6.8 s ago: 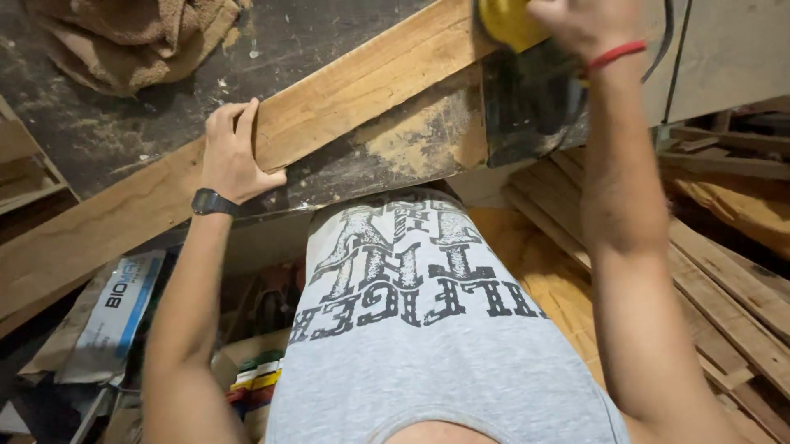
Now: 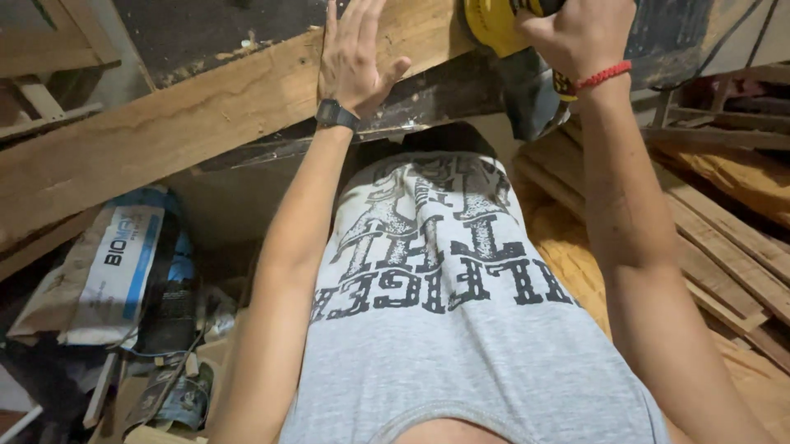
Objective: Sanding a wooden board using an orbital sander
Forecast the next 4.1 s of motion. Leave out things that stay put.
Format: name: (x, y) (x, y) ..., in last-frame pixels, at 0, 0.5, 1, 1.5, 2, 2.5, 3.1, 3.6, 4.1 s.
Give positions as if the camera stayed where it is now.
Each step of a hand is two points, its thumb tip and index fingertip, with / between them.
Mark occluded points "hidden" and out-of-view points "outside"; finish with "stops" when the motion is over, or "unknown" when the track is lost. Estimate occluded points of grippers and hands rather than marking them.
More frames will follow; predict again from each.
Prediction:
yellow and black orbital sander: hidden (512, 19) (498, 17) outside outside outside outside outside outside
long light wooden board: (265, 89) (262, 84) (290, 72) (348, 51) (412, 20) (398, 27) (399, 27) (399, 25) (391, 26)
left hand: (409, 65)/outside (408, 60)/outside (422, 54)/outside (430, 69)/outside (469, 53)/outside (454, 69)/outside (452, 67)/outside (437, 67)/outside (435, 59)/outside

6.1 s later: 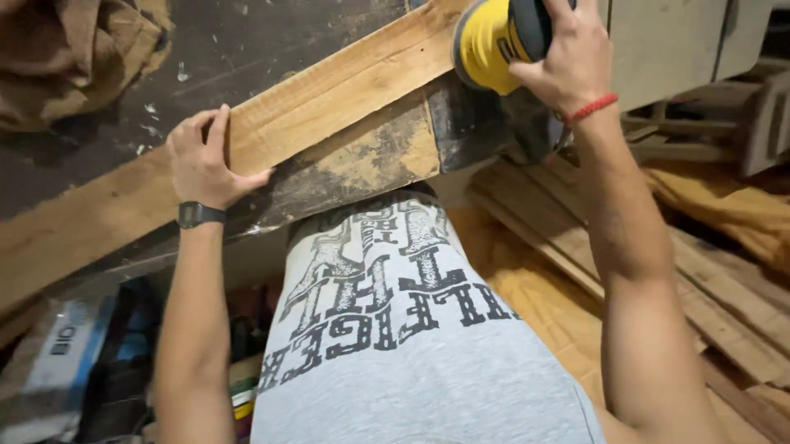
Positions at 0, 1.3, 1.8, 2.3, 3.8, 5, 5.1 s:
yellow and black orbital sander: (506, 43) hidden (483, 33) (451, 36) (489, 89) (461, 91) (448, 95)
long light wooden board: (210, 157) (202, 160) (200, 163) (203, 162) (214, 159) (191, 161) (192, 161)
left hand: (267, 165)/(222, 108) (266, 168)/(222, 111) (265, 167)/(222, 111) (268, 169)/(226, 112) (270, 166)/(232, 110) (249, 177)/(229, 105) (249, 176)/(229, 104)

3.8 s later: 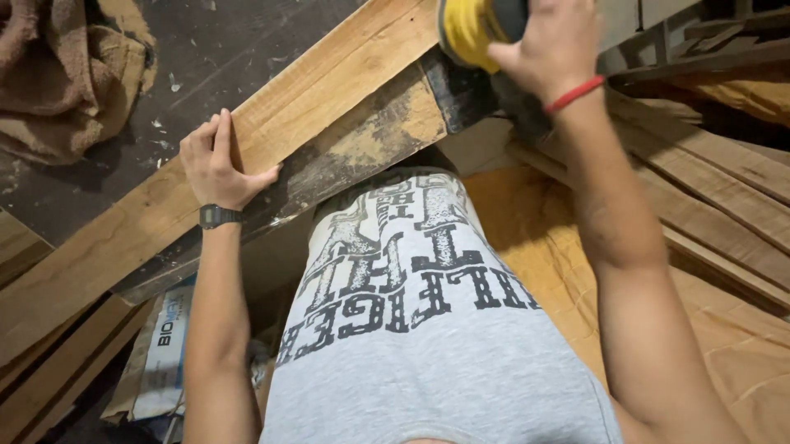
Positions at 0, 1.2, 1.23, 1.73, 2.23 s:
yellow and black orbital sander: (484, 30) (442, 41) (426, 48) (415, 53) (425, 53)
long light wooden board: (220, 163) (203, 168) (204, 168) (198, 165) (186, 174)
left hand: (276, 160)/(225, 113) (261, 174)/(225, 108) (260, 174)/(225, 107) (257, 179)/(225, 105) (253, 177)/(223, 104)
right hand: (497, 46)/(533, 14) (435, 74)/outside (420, 89)/(424, 5) (418, 88)/(405, 15) (439, 86)/(434, 17)

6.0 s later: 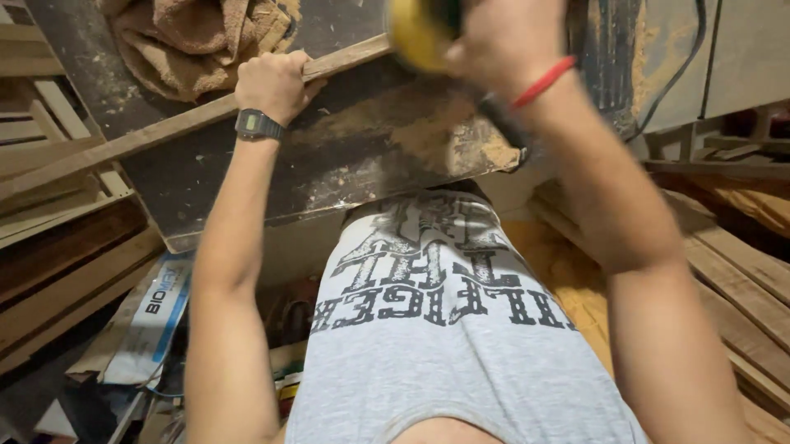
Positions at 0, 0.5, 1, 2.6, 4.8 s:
yellow and black orbital sander: (432, 31) (414, 64) (516, 39) (623, 70) (461, 111)
long light wooden board: (235, 105) (236, 108) (268, 112) (295, 135) (273, 165)
left hand: (322, 79)/(298, 73) (327, 83)/(305, 73) (326, 103)/(306, 98) (322, 135)/(310, 122) (328, 145)/(333, 134)
right hand: (436, 34)/(460, 9) (422, 102)/(402, 16) (535, 61)/(564, 23) (619, 76)/(659, 97) (458, 111)/(466, 61)

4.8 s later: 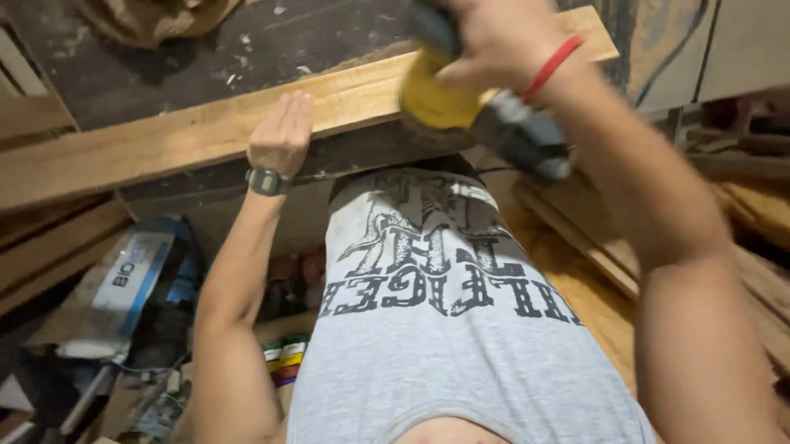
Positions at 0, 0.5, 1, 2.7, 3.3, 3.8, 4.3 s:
yellow and black orbital sander: (447, 76) (433, 70) (418, 64) (320, 88) (383, 32) outside outside
long light wooden board: (241, 127) (203, 131) (197, 119) (188, 95) (191, 73) (202, 63) (212, 62)
left hand: (302, 108)/(309, 97) (298, 96)/(302, 94) (289, 93)/(296, 101) (291, 78)/(287, 68) (305, 73)/(268, 23) (302, 77)/(267, 25) (311, 86)/(274, 31)

